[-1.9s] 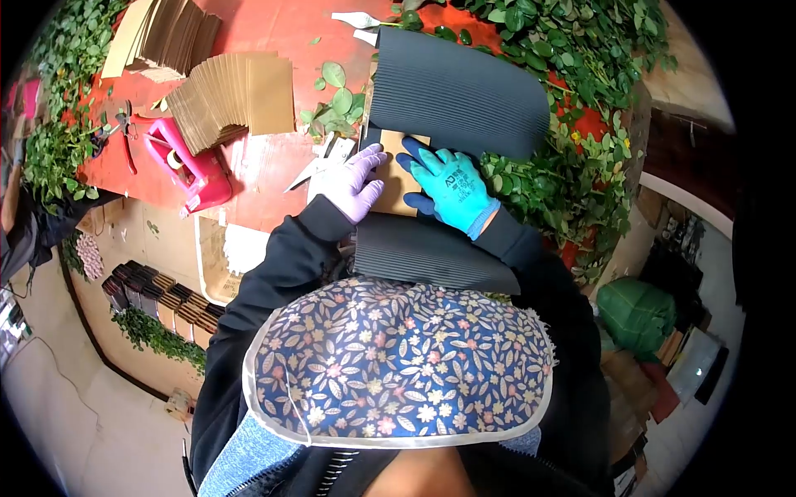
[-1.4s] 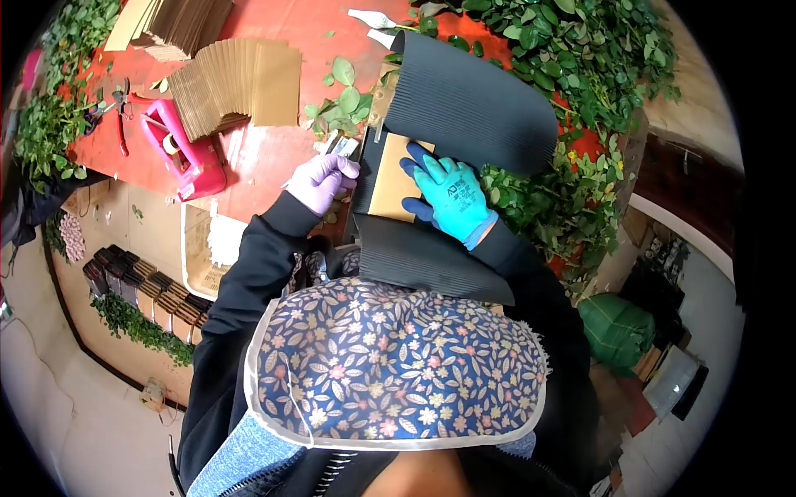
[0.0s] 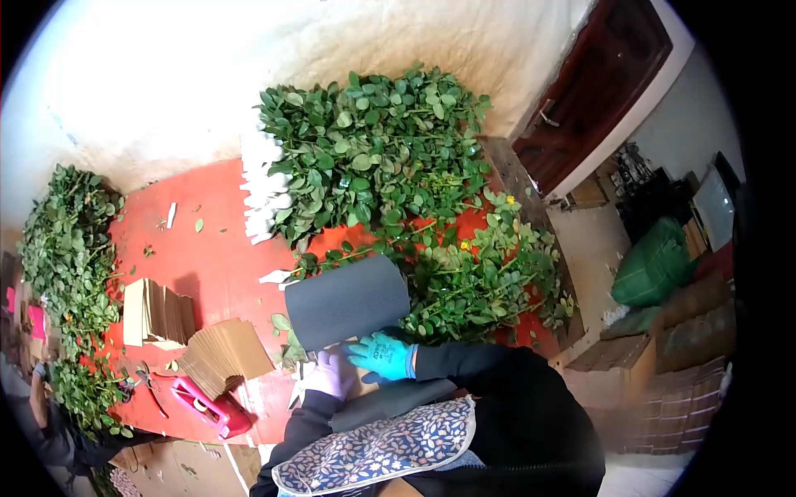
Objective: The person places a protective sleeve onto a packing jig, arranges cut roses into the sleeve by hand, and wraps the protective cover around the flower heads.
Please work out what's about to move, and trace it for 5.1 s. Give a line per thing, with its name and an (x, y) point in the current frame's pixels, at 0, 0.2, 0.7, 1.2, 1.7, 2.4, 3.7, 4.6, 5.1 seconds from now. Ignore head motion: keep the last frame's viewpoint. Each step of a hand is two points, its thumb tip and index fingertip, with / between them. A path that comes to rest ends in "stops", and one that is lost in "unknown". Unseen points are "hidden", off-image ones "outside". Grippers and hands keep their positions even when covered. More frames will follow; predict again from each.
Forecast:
bunch of net-capped roses: hidden hidden hidden hidden hidden hidden (408, 219) (345, 168) (354, 163)
right hand: (369, 378)/(353, 358) (367, 376)/(352, 356) (352, 331)/(346, 318) (358, 315)/(348, 320) (368, 278)/(354, 298) (384, 262)/(381, 257) (409, 222)/(401, 216) (337, 169)/(334, 158) (338, 159)/(325, 147)

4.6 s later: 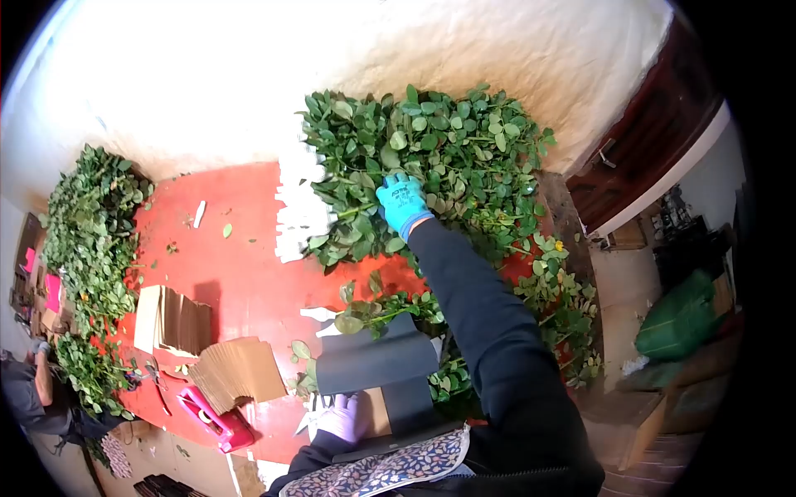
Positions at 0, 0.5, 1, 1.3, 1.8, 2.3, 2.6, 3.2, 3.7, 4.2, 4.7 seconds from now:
bunch of net-capped roses: (396, 205) (409, 208) (460, 188) (406, 221) (495, 216) (407, 213) (477, 210) (572, 188) (421, 270) (428, 283) (617, 249)
right hand: (386, 205)/(384, 192) (392, 201)/(380, 185) (470, 162)/(455, 155) (400, 211)/(384, 194) (480, 180)/(464, 173) (399, 207)/(393, 194) (472, 203)/(468, 188) (579, 190)/(566, 179) (414, 259)/(405, 251) (417, 278)/(410, 271) (615, 240)/(623, 230)

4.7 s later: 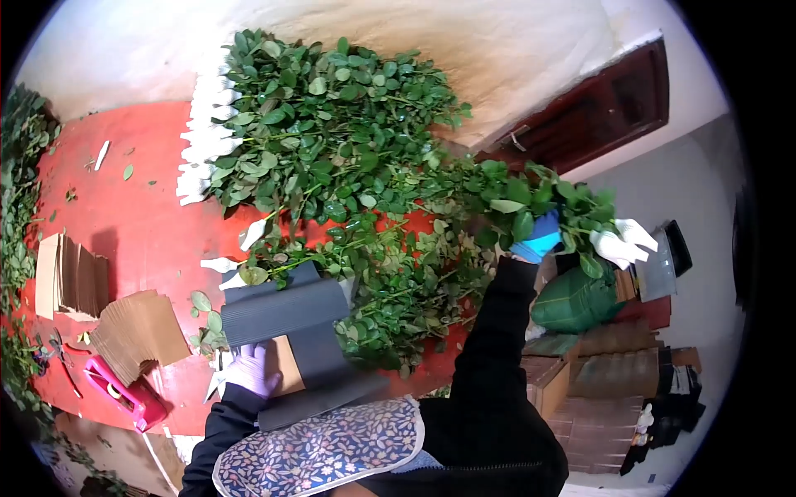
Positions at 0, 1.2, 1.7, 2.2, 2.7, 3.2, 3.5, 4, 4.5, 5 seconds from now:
bunch of net-capped roses: (529, 209) (335, 237) (314, 235) (320, 246) stops
single net-capped rose: (326, 193) hidden hidden hidden (324, 192) (332, 213) (336, 241) hidden hidden hidden
bunch of net-capped roses: hidden hidden hidden hidden hidden hidden hidden (300, 149) (482, 120) (295, 145)
right hand: (528, 200)/(536, 193) (321, 243)/(317, 240) (293, 249)/(291, 238) (305, 262)/(316, 247) (312, 199)/(308, 190) (326, 224)/(321, 217) (329, 243)/(328, 240) (282, 149)/(280, 133) (499, 115)/(487, 96) (278, 147)/(277, 133)

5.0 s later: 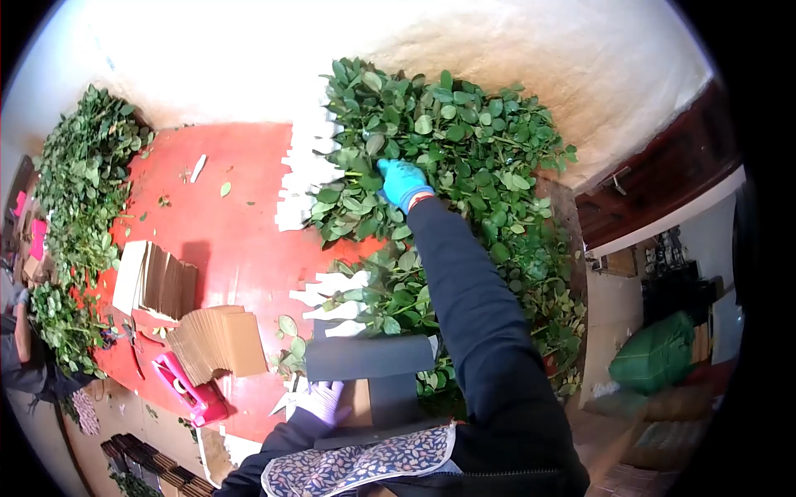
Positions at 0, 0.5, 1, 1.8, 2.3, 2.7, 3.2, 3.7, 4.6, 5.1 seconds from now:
bunch of net-capped roses: (400, 184) (408, 193) (496, 163) (456, 182) (522, 219) (429, 287) (436, 252) (472, 234) (658, 257) (426, 409)
left hand: (351, 407)/(341, 375) (351, 410)/(340, 380) (348, 408)/(340, 378) (351, 411)/(339, 382) (348, 413)/(339, 382) (350, 412)/(340, 381) (346, 408)/(339, 376) (348, 413)/(340, 383) (344, 411)/(336, 381) (331, 431)/(337, 398)
right hand: (384, 185)/(383, 170) (388, 198)/(385, 181) (464, 174)/(466, 174) (434, 201)/(431, 185) (498, 189)/(485, 172) (414, 302)/(395, 272) (421, 272)/(400, 245) (455, 243)/(453, 210) (646, 254)/(655, 235) (427, 416)/(419, 403)

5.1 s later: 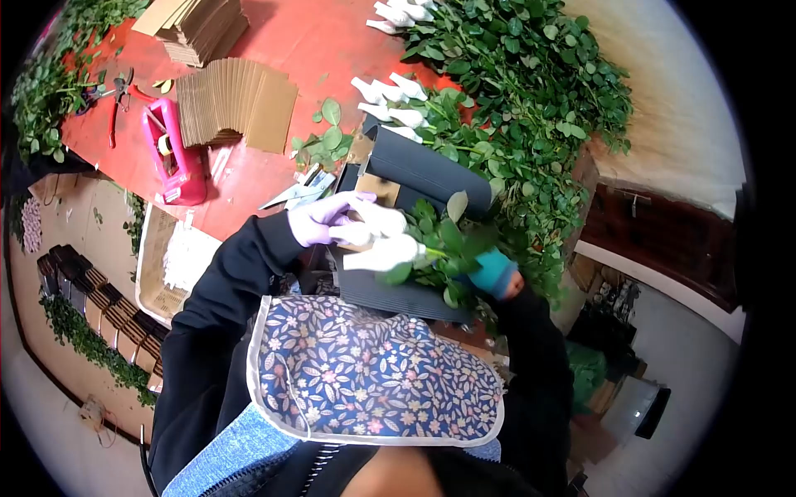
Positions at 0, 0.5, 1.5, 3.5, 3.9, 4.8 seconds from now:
bunch of net-capped roses: (466, 252) (467, 250) (445, 243) (417, 250) (409, 251) (427, 243)
single net-capped rose: hidden hidden (430, 271) (406, 271) stops
left hand: (355, 239)/(378, 200) (364, 254)/(387, 213) (376, 239)/(386, 202) (305, 157)/(308, 158) (361, 197)/(360, 194) (344, 228)/(354, 220)
right hand: (451, 264)/(447, 248) (456, 265)/(460, 256) (432, 242)/(422, 228) (414, 217)/(408, 202) (405, 214)/(402, 191) (410, 244)/(412, 233)

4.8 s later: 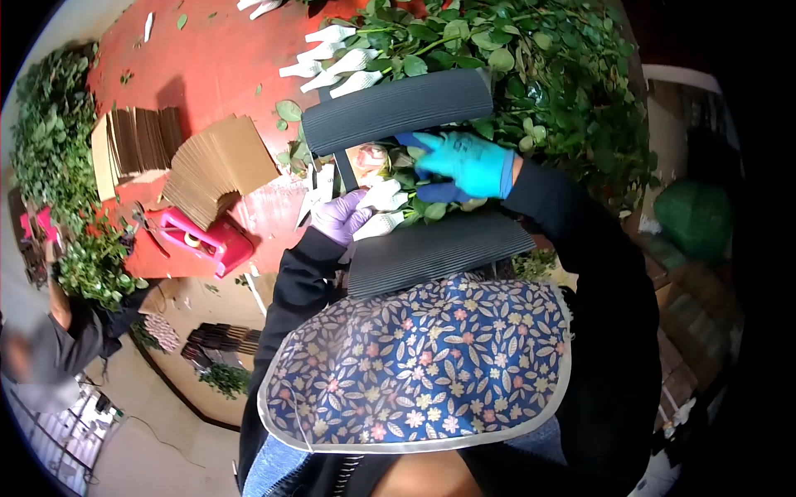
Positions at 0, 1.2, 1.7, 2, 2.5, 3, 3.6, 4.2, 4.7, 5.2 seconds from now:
bunch of net-capped roses: (450, 171) (443, 155) (438, 155) (446, 153) (452, 154) (468, 153) (461, 162) (474, 160) stops
single net-capped rose: (454, 205) (464, 195) (463, 192) (474, 194) (483, 196) (510, 206) (568, 240) (633, 225) (584, 63) (570, 57)
left hand: (363, 206)/(369, 191) (373, 217)/(363, 214) (361, 236)/(361, 206) (383, 194)/(384, 178) (380, 193)/(382, 178) (375, 193)/(385, 178) (374, 193)/(377, 176) (380, 196)/(383, 177) (382, 200)/(384, 182) (384, 203)/(388, 189)
right hand: (429, 186)/(427, 173) (419, 208)/(430, 205) (416, 200)/(428, 194) (449, 207)/(445, 193) (452, 212)/(452, 200) (461, 219)/(463, 209) (514, 248)/(503, 202) (602, 201)/(593, 172) (512, 70)/(483, 52) (538, 89)/(527, 61)

